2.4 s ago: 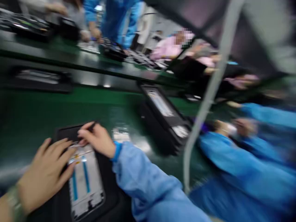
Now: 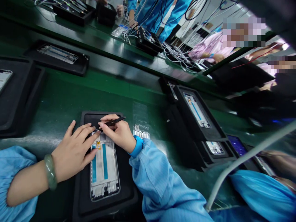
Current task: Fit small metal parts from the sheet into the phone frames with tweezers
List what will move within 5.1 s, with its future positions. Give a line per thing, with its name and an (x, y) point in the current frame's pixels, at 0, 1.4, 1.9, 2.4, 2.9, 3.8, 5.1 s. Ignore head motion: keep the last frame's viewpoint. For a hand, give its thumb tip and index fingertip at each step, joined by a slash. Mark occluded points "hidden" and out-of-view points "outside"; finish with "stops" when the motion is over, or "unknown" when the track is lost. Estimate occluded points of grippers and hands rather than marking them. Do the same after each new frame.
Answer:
black tweezers: (112, 121) (119, 117) (102, 115) (135, 75) hidden hidden (154, 130)
black tray with phone frame: (105, 166) (105, 166) (105, 161) (113, 71) (85, 54) stops
black tray with phone frame: (169, 89) (169, 89) (169, 89) (169, 89) (171, 84) (110, 142) (105, 164)
left hand: (96, 148)/(101, 133) (97, 147)/(102, 134) (93, 145)/(100, 130) (88, 138)/(89, 120) (88, 139)/(91, 124) (90, 120)/(76, 100) (135, 153)/(136, 141)
right hand: (100, 125)/(100, 120) (106, 118)/(105, 117) (107, 116)/(106, 111) (133, 82)/(137, 80) (159, 95)/(164, 93) (79, 192)/(82, 186) (145, 128)/(145, 129)

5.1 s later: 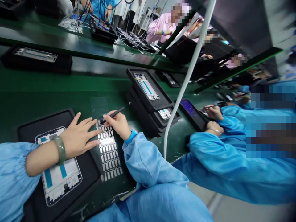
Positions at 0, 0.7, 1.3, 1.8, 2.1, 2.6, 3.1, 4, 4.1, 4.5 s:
black tweezers: (113, 115) (112, 115) (111, 109) (63, 114) (68, 123) (65, 119) (61, 118) (65, 117) (65, 119) (71, 108)
small metal part: (100, 122) (99, 122) (92, 116) (36, 131) (37, 132) (43, 134) (43, 132) (47, 133) stops
left hand: (100, 141)/(102, 130) (99, 140)/(102, 130) (96, 134)/(97, 124) (44, 132)/(42, 138) (44, 131)/(45, 137) (50, 137)/(46, 144) (51, 155)/(48, 143) (50, 155)/(49, 142) (48, 154)/(51, 139) (48, 151)/(53, 137)
right hand: (103, 115)/(107, 116) (101, 115)/(105, 117) (101, 109)/(104, 108) (42, 123)/(48, 119) (49, 129)/(45, 125) (43, 128)/(52, 124) (45, 122)/(55, 121) (49, 126)/(54, 122) (49, 126)/(53, 123) (51, 114)/(57, 112)

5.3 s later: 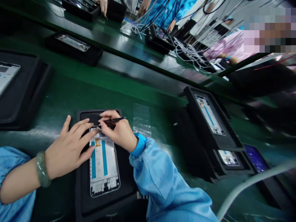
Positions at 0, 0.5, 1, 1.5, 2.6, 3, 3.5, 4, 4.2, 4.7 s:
black tweezers: (112, 121) (114, 118) (112, 119) (111, 118) (129, 92) (164, 77) (242, 131) (246, 129) (259, 126) (147, 151)
black tray with phone frame: (105, 163) (105, 163) (105, 163) (105, 163) (110, 131) (159, 73) stops
black tray with phone frame: (211, 116) (211, 116) (211, 116) (211, 116) (211, 116) (211, 116) (208, 115) (207, 116) (210, 115) (111, 147)
left hand: (93, 144)/(98, 130) (93, 145)/(99, 131) (93, 146)/(99, 131) (93, 146)/(99, 130) (86, 131)/(91, 111) (84, 130)/(87, 113) unknown
right hand: (101, 123)/(99, 116) (101, 121)/(101, 115) (99, 122)/(98, 117) (100, 121)/(99, 116) (127, 95)/(126, 93) (159, 83)/(163, 82) (237, 134)/(243, 134) (234, 129)/(239, 128) (237, 127)/(235, 129) (138, 150)/(136, 152)

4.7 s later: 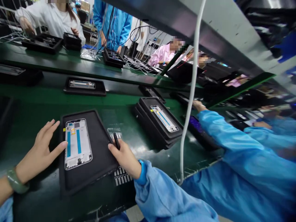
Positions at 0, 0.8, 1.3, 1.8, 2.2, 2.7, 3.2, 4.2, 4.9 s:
black tweezers: (117, 142) (121, 126) (119, 125) (119, 125) (122, 121) (98, 119) (93, 116) (83, 123) (84, 124)
black tray with phone frame: (86, 148) (77, 164) stops
small metal part: hidden (108, 131) (108, 131) (108, 131) (110, 127) (79, 131) (75, 124) (65, 131) (68, 132)
left hand: (65, 140)/(59, 122) (102, 159)/(103, 139) (113, 157)/(113, 145) (112, 156)/(113, 144) (113, 156)/(114, 144) (82, 132)/(80, 140) (74, 138)/(73, 141) (67, 157)/(66, 141) (66, 156)/(69, 137)
right hand: (109, 144)/(109, 146) (112, 126)/(116, 126) (110, 125)/(113, 127) (109, 125)/(113, 127) (113, 120)/(115, 122) (84, 123)/(86, 120) (83, 117)/(85, 117) (71, 124)/(79, 125) (70, 126)/(79, 126)

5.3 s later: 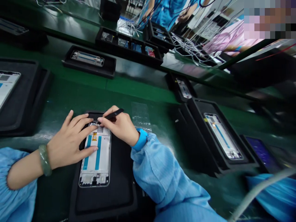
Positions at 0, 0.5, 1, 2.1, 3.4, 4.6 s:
black tweezers: (111, 115) (115, 113) (115, 113) (108, 121) (118, 114) (117, 110)
left hand: (95, 147)/(97, 127) (93, 146)/(97, 128) (93, 145)/(98, 128) (93, 145)/(99, 126) (98, 145)/(100, 122) (98, 141)/(100, 121)
right hand: (99, 117)/(106, 116) (101, 115)/(105, 114) (101, 116)/(104, 116) (100, 121)/(101, 121) (102, 115)/(106, 114) (102, 112)/(108, 110)

